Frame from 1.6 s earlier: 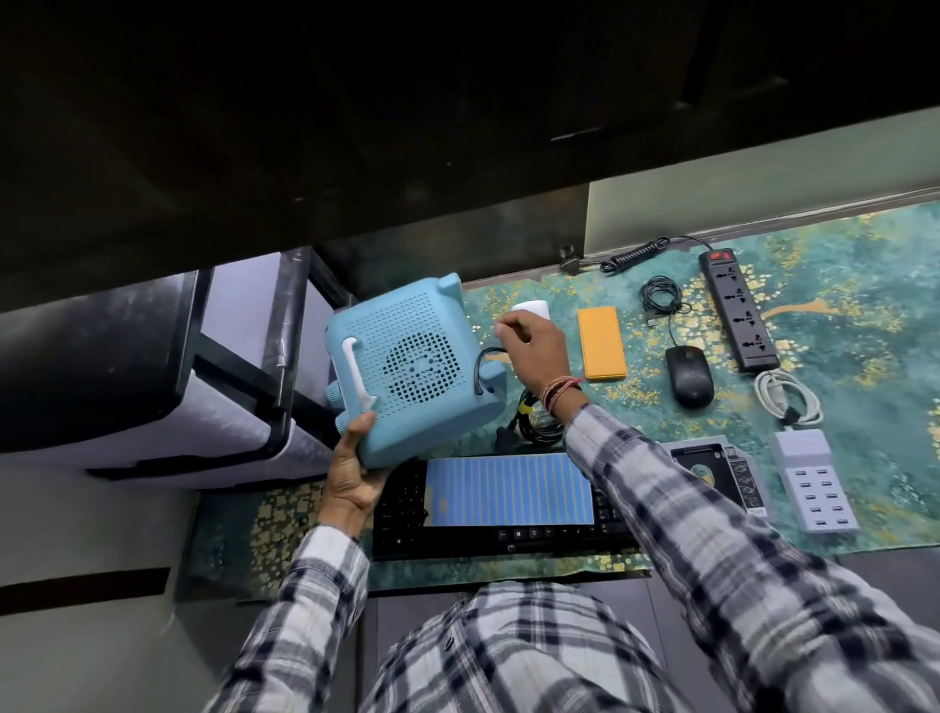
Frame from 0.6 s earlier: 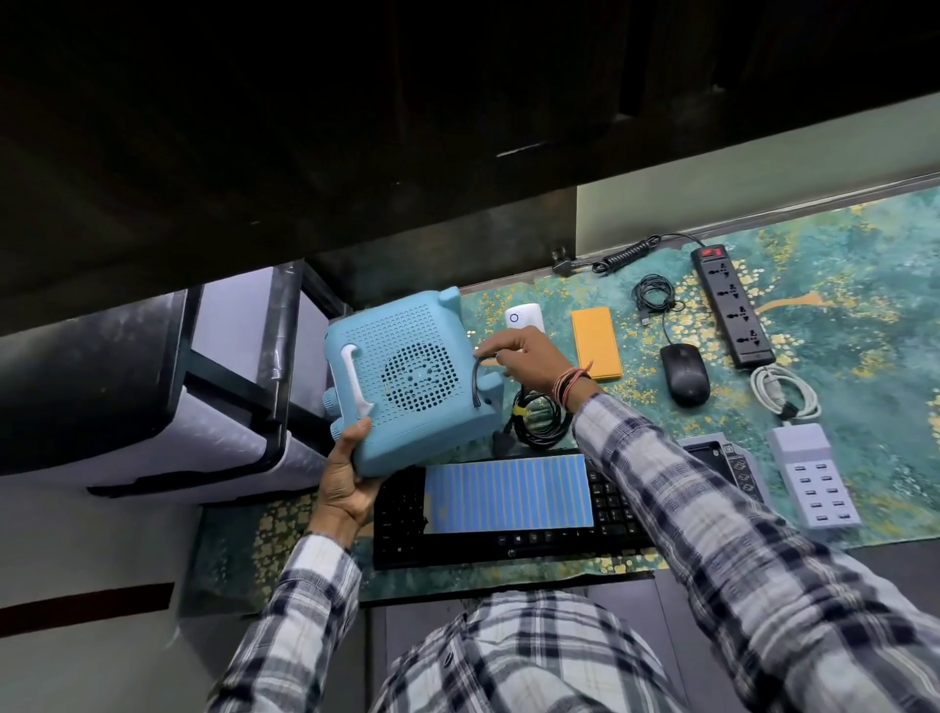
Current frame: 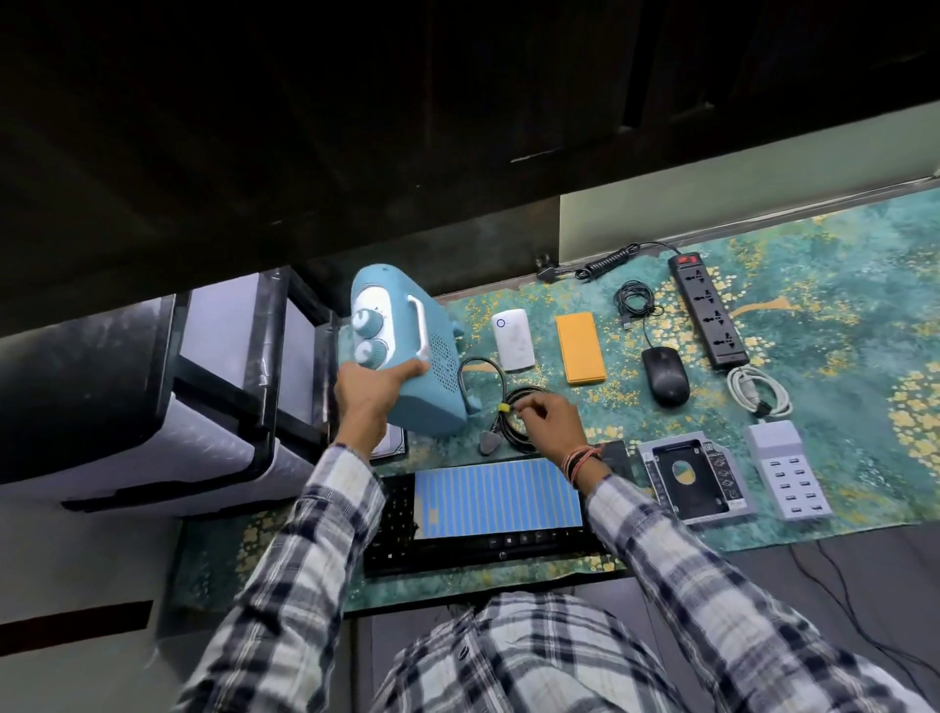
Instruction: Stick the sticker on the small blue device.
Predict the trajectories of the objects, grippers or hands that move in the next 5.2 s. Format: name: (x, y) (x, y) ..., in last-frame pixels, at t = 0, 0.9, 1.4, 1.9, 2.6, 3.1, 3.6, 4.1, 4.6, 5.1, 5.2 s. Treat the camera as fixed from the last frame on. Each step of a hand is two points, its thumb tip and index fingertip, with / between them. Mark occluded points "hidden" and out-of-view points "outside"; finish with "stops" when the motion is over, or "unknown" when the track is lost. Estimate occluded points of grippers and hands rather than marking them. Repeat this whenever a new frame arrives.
blue sticker sheet: (496, 498) (496, 498) (492, 497) (487, 507) (494, 506) (519, 509) (520, 511) (523, 518) (522, 517) (522, 520) (510, 514)
small blue sticker: hidden hidden hidden hidden hidden hidden hidden hidden (479, 462) (528, 441) (544, 442)
left hand: (428, 361)/(393, 364) (428, 474)/(408, 475) (433, 500)/(406, 481) (425, 524)/(412, 510) (440, 504)/(426, 509) (457, 502)/(455, 490) (463, 491)/(462, 479) (466, 495)/(468, 483) (459, 494)/(461, 483) (441, 505)/(435, 494) (428, 504)/(424, 491)
right hand: (528, 409)/(514, 414) (528, 486)/(518, 486) (500, 499)/(490, 495) (485, 502)/(478, 494) (456, 485)/(455, 465) (468, 471)/(468, 467) (461, 479)/(462, 472) (469, 481)/(471, 477) (485, 463)/(483, 472) (537, 441)/(534, 451) (552, 444)/(550, 454)

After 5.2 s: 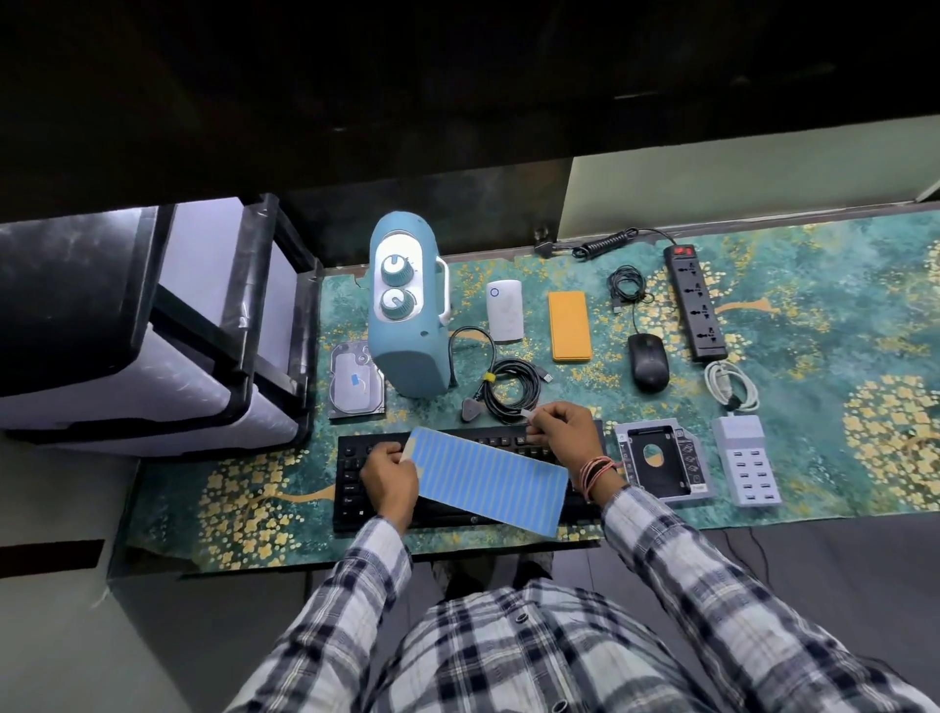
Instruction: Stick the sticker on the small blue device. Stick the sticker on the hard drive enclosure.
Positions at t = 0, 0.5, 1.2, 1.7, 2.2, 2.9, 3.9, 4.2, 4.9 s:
silver and black hard drive enclosure: (662, 462) (662, 462) (656, 460) (602, 465) (602, 457) (607, 459) (660, 456) stops
small blue sticker: (527, 415) (593, 426) (690, 446) (641, 442) (654, 434) (628, 452) hidden hidden hidden
left hand: (404, 465)/(401, 452) (531, 444)/(534, 431) (667, 463)/(659, 478) (588, 431)/(621, 452) (574, 434)/(607, 452) (576, 432)/(604, 450) (660, 438)/(656, 453) (652, 454)/(640, 460) (648, 458)/(638, 468)
right hand: (535, 417)/(533, 427) (600, 432)/(597, 446) (717, 445)/(708, 449) (645, 446)/(644, 459) (658, 437)/(648, 438) (630, 439)/(639, 439) (675, 442)/(666, 456) (677, 441)/(692, 446) (684, 462)/(705, 451)

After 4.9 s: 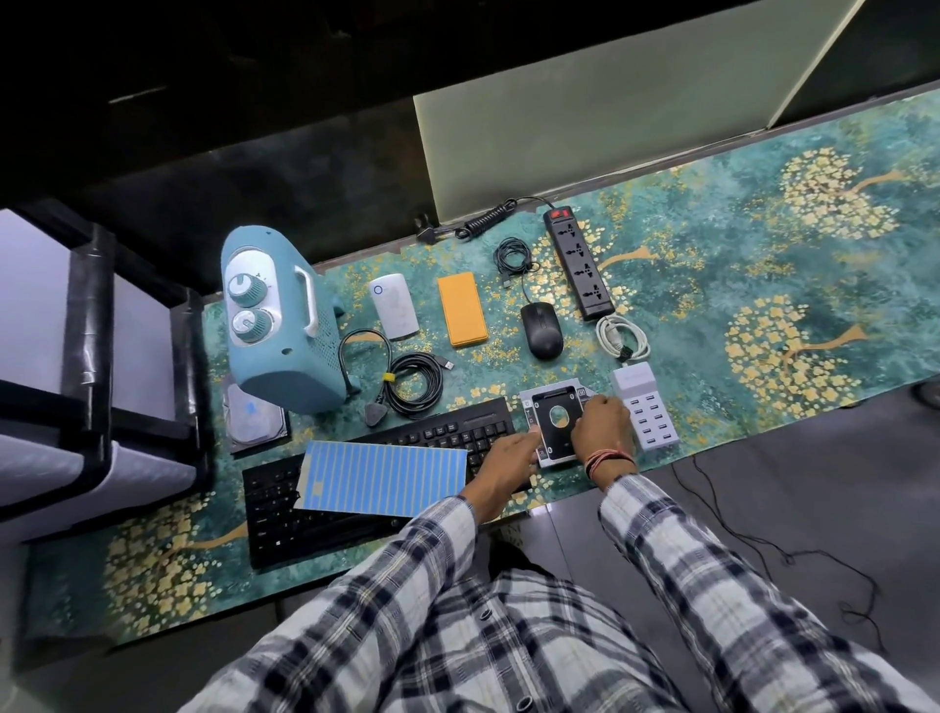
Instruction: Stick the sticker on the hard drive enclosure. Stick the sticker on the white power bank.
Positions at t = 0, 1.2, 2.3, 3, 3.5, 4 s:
blue sticker sheet: (382, 479) (372, 488) (380, 495) (393, 481) (400, 486) (400, 486)
small blue sticker: hidden hidden hidden (352, 424) (400, 391) (440, 361)
left hand: (541, 426)/(540, 437) (330, 477)/(311, 469) (327, 456)/(330, 436) (318, 462)/(325, 453) (355, 428)/(352, 422) (399, 327)/(392, 323)
right hand: (584, 421)/(603, 406) (417, 463)/(409, 450) (331, 437)/(337, 436) (352, 415)/(352, 421) (403, 391)/(400, 397) (451, 364)/(450, 374)

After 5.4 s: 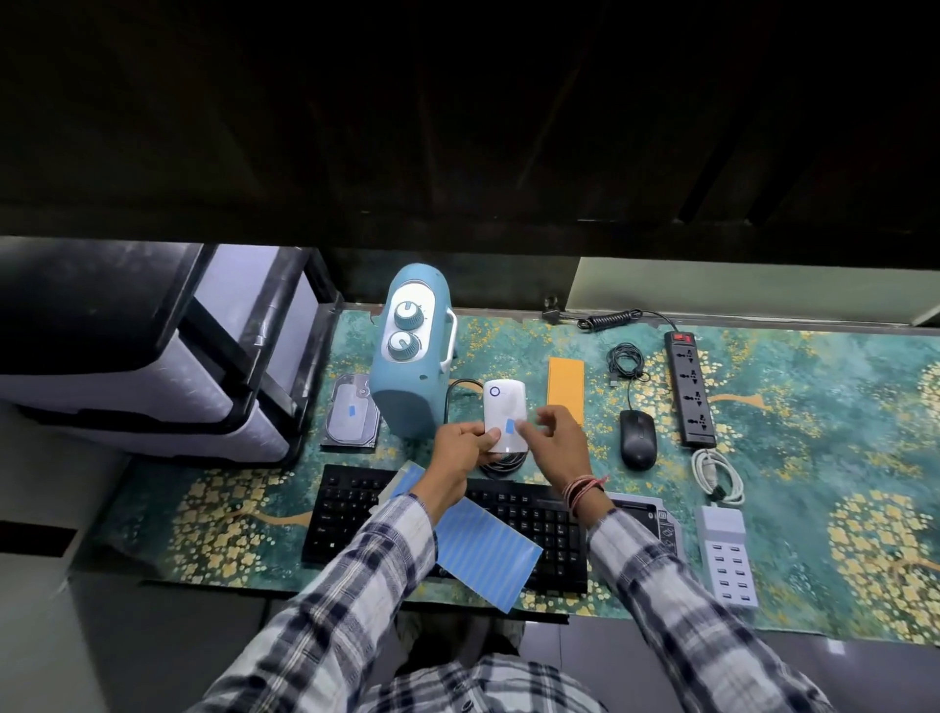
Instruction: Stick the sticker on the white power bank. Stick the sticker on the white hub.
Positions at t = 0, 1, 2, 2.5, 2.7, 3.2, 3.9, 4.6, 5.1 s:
blue sticker sheet: (463, 537) (463, 537) (463, 537) (464, 534) (455, 534) (480, 540) (476, 528) (489, 511) (488, 508)
white power bank: (505, 415) (512, 373) stops
small blue sticker: (510, 426) (515, 383) stops
left hand: (499, 436)/(502, 436) (502, 393)/(502, 390) (485, 441)/(487, 425) (410, 515)/(384, 485) (399, 522)/(387, 495) (411, 513)/(408, 497) (413, 499)/(421, 509) (436, 501)/(444, 509) (424, 498)/(434, 504)
right hand: (518, 424)/(530, 422) (547, 497)/(546, 491) (539, 492)/(538, 489) (506, 504)/(502, 502) (500, 516)/(495, 514) (458, 514)/(452, 506) (420, 512)/(419, 514) (435, 506)/(443, 517) (462, 502)/(460, 513)

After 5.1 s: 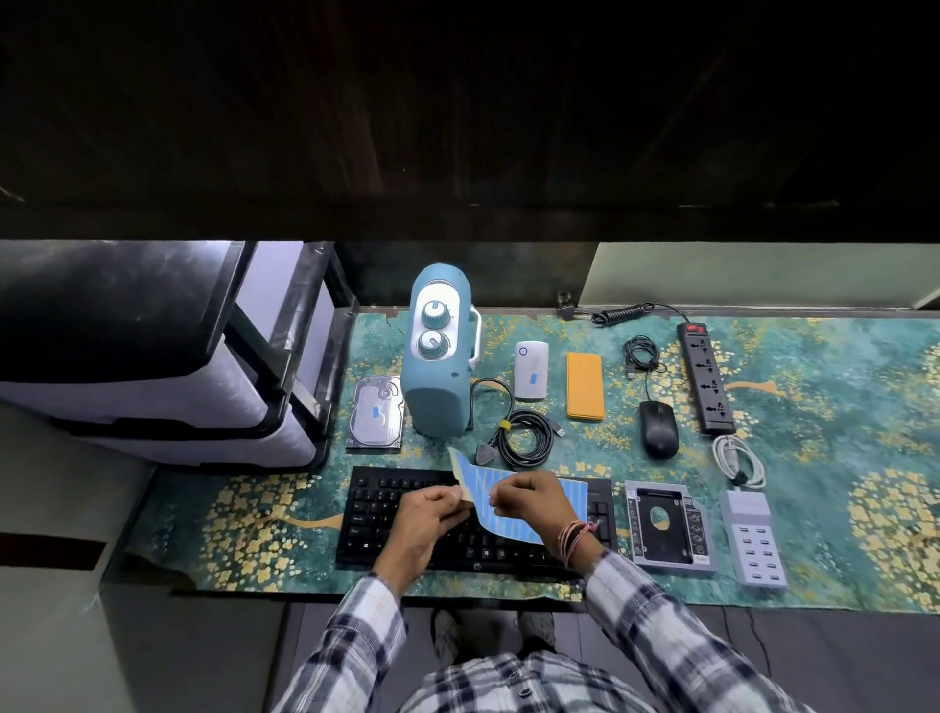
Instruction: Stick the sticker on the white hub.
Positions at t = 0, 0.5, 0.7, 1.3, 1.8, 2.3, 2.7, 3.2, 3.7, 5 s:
blue sticker sheet: (520, 501) (503, 510) stops
white USB hub: (754, 538) (754, 538) (754, 538) (754, 535) (721, 523) (708, 520) (719, 524) (737, 531) (735, 536) (749, 533)
small blue sticker: hidden (562, 491) (610, 498) (783, 555) (774, 536) (750, 515) hidden hidden hidden hidden
left hand: (458, 494)/(468, 500) (437, 497)/(433, 489) (547, 489)/(547, 483) (759, 565)/(770, 569) (747, 532)/(744, 550) (717, 523)/(729, 539) (722, 512)/(740, 540) (738, 505)/(750, 550) (745, 514)/(755, 550) (442, 522)/(437, 522)
right hand: (498, 495)/(497, 507) (569, 497)/(564, 505) (614, 507)/(609, 515) (785, 558)/(781, 570) (783, 533)/(778, 537) (754, 525)/(749, 529) (762, 531)/(752, 550) (782, 544)/(765, 529) (782, 558)/(765, 555) (499, 503)/(492, 491)

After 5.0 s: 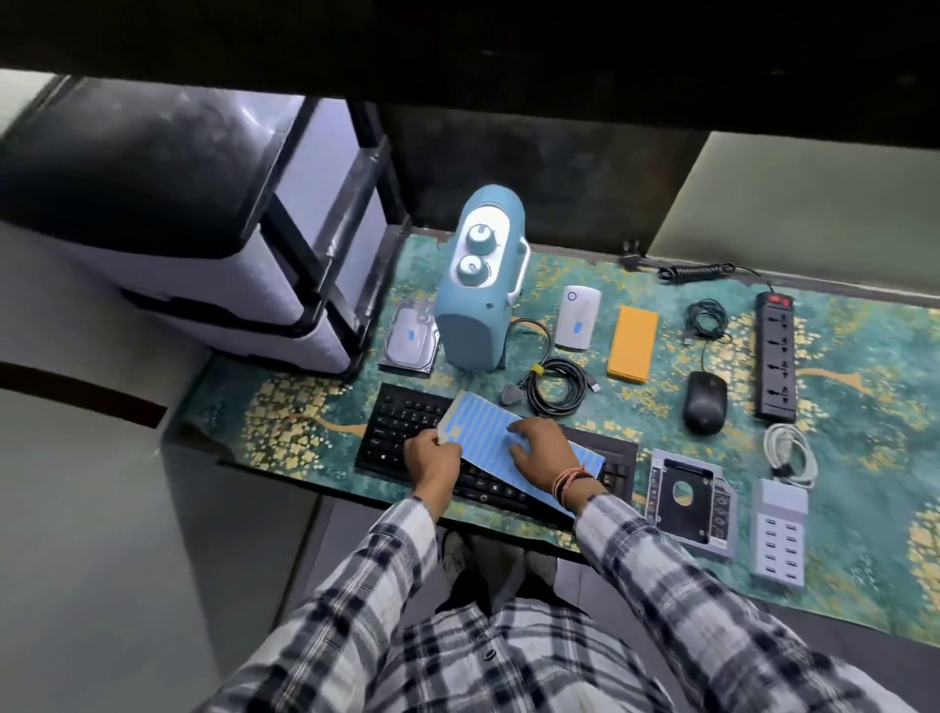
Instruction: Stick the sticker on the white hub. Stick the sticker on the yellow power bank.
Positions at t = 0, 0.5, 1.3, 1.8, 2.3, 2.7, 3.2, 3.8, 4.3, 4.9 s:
blue sticker sheet: (519, 451) (526, 453) (537, 458) (533, 462) (533, 465) (517, 463) stops
yellow power bank: (633, 344) (633, 344) (633, 344) (633, 344) (633, 344) (633, 344) (633, 344) (632, 343) (639, 363) (624, 362)
small blue sticker: hidden hidden hidden hidden hidden (519, 403) (640, 384) (668, 355) (673, 355) hidden
left hand: (456, 450)/(451, 449) (471, 440)/(459, 430) (488, 439)/(484, 419) (487, 439)/(485, 420) (483, 439)/(481, 420) (455, 449)/(436, 427) (573, 390)/(580, 405) (631, 371)/(615, 362) (634, 383)/(621, 380) (631, 377)/(634, 383)
right hand: (514, 443)/(510, 431) (499, 423)/(494, 421) (486, 422)/(484, 427) (485, 419)/(484, 422) (491, 411)/(491, 420) (525, 402)/(525, 411) (635, 388)/(630, 392) (664, 363)/(650, 366) (676, 358)/(648, 381) (653, 373)/(641, 374)

